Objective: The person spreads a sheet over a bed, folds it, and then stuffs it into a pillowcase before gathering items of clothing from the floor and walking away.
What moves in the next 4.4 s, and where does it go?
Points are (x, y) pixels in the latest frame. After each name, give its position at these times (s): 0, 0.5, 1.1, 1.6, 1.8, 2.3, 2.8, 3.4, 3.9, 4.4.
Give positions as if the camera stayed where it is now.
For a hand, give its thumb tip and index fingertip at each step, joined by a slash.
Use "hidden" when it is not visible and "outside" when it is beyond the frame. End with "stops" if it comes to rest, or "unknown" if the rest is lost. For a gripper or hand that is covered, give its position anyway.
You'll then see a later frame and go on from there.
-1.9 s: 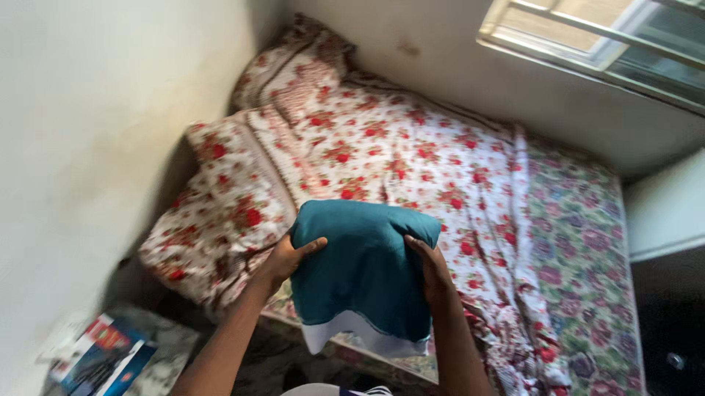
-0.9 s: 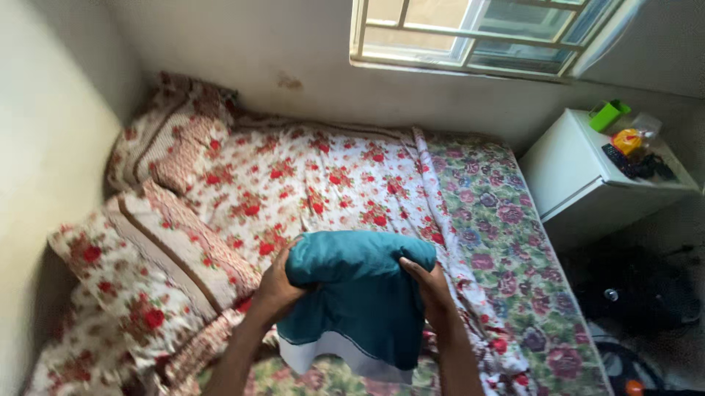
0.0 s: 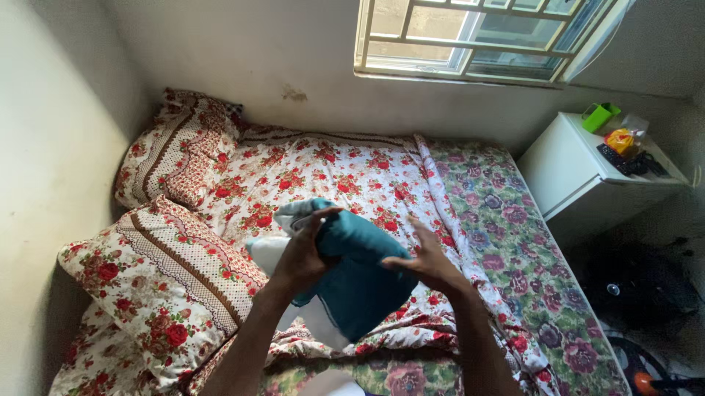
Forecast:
teal and white garment: (347, 270) (339, 290) (374, 260) (355, 233) (349, 235) (360, 253) (367, 279) (402, 224) (391, 231) (388, 240)
left hand: (346, 259)/(340, 209) (349, 254)/(358, 195) (359, 251)/(331, 223) (364, 241)/(358, 224) (337, 246)/(342, 231) (311, 235)/(327, 229) (328, 240)/(338, 225) (349, 257)/(338, 239) (341, 251)/(349, 246) (332, 244)/(350, 243)
right hand: (387, 264)/(413, 219) (355, 267)/(355, 243) (388, 241)/(399, 225) (352, 278)/(354, 236) (343, 277)/(352, 224) (401, 215)/(403, 190) (417, 241)/(391, 225) (451, 205)/(431, 197) (448, 221)/(423, 212) (440, 232)/(421, 222)

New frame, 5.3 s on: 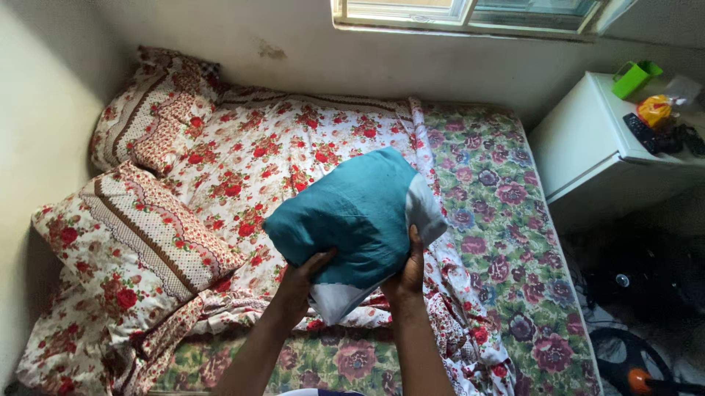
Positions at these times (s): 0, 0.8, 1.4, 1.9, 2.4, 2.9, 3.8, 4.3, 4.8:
teal and white garment: (352, 229) (358, 240) (362, 254) (364, 264) (364, 285) (375, 352) outside outside outside
left hand: (329, 254)/(328, 241) (337, 255)/(337, 246) (336, 261)/(330, 250) (324, 268)/(321, 253) (280, 297)/(296, 274) (298, 378)/(319, 361) outside outside outside
right hand: (416, 228)/(391, 215) (430, 235)/(410, 222) (434, 258)/(417, 245) (430, 296)/(414, 278) (388, 359)/(384, 333) outside outside outside outside

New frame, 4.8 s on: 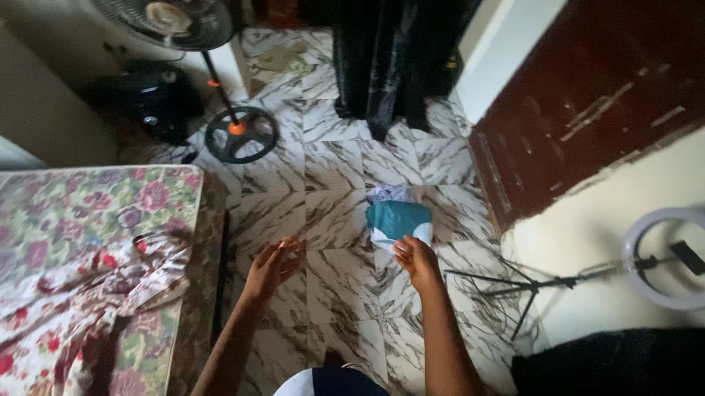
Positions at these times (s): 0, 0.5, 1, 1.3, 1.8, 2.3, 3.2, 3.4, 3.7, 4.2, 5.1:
left hand: (283, 244)/(292, 238) (196, 297)/(210, 277) outside outside outside outside outside outside outside outside outside
right hand: (410, 239)/(408, 238) (343, 250)/(335, 247) (203, 336)/(197, 334) outside outside outside outside outside outside outside outside

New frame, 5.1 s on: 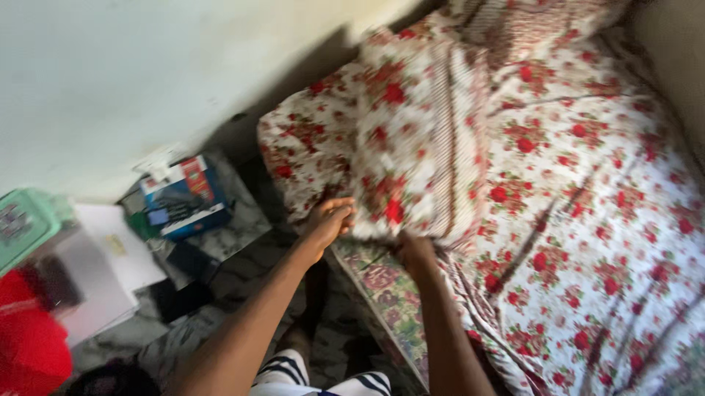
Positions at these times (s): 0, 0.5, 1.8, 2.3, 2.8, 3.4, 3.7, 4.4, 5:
pillow in red floral pillowcase: (419, 137) (404, 163) (485, 185) (483, 195) (467, 200) (597, 242) (591, 281) (663, 282) (657, 268)
left hand: (348, 206)/(350, 200) (349, 210)/(352, 205) (394, 216)/(395, 211) (390, 217)/(392, 213) (373, 203)/(372, 198) (460, 117)/(434, 109) (594, 169)/(550, 135) (559, 217)/(567, 187) (582, 207)/(591, 172)
right hand: (399, 247)/(399, 251) (454, 229)/(462, 233) (491, 250)/(494, 233) (459, 207)/(505, 178) (469, 195)/(482, 189) (607, 293)/(609, 282) (582, 327)/(583, 323) outside (676, 318)/(699, 332)

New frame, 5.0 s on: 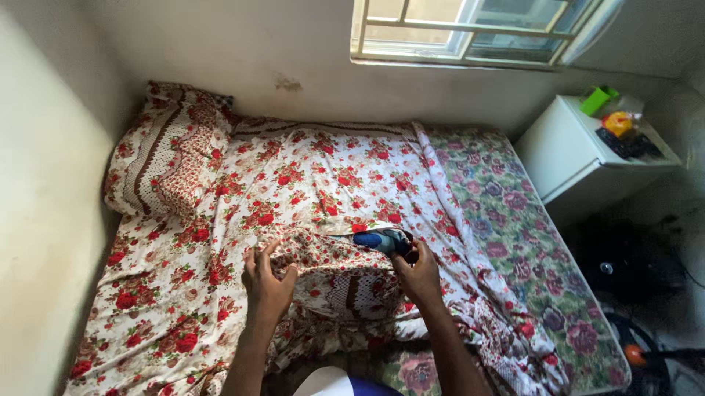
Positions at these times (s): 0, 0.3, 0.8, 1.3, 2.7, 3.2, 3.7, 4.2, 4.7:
pillow in red floral pillowcase: (336, 277) (348, 276) (342, 276) (338, 284) (349, 281) (362, 280) (382, 283) stops
left hand: (295, 269)/(276, 246) (321, 257)/(305, 234) (385, 251)/(381, 232) (378, 266)/(376, 248) (306, 255)/(276, 238) (319, 260)/(298, 240) (332, 272)/(338, 245) (355, 262)/(348, 256) (332, 261)/(329, 265)
right hand: (393, 256)/(412, 241) (397, 252)/(413, 237) (405, 253)/(407, 235) (408, 251)/(402, 248) (405, 250)/(410, 245) (399, 246)/(407, 232) (363, 262)/(378, 250) (379, 268)/(384, 247) (388, 263)/(388, 250)

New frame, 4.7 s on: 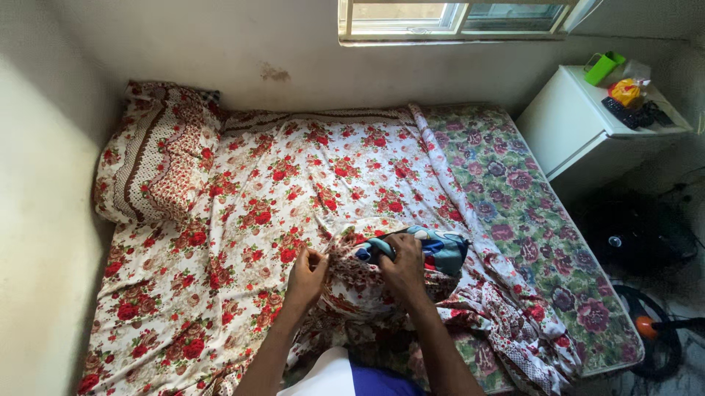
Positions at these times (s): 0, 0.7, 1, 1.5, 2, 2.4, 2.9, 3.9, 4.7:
pillow in red floral pillowcase: (380, 280) (381, 281) (379, 281) (371, 278) (350, 294) (296, 271) (296, 271) hidden hidden
left hand: (325, 257)/(322, 261) (318, 272)/(312, 266) (360, 273)/(337, 235) (324, 269)/(314, 239) (311, 254)/(286, 245) (369, 281)/(365, 266) (464, 355)/(471, 339) outside outside
right hand: (382, 257)/(382, 244) (390, 253)/(390, 248) (373, 251)/(379, 246) (380, 248)/(380, 239) (393, 250)/(390, 236) (430, 284)/(425, 268) outside/(511, 384) outside outside

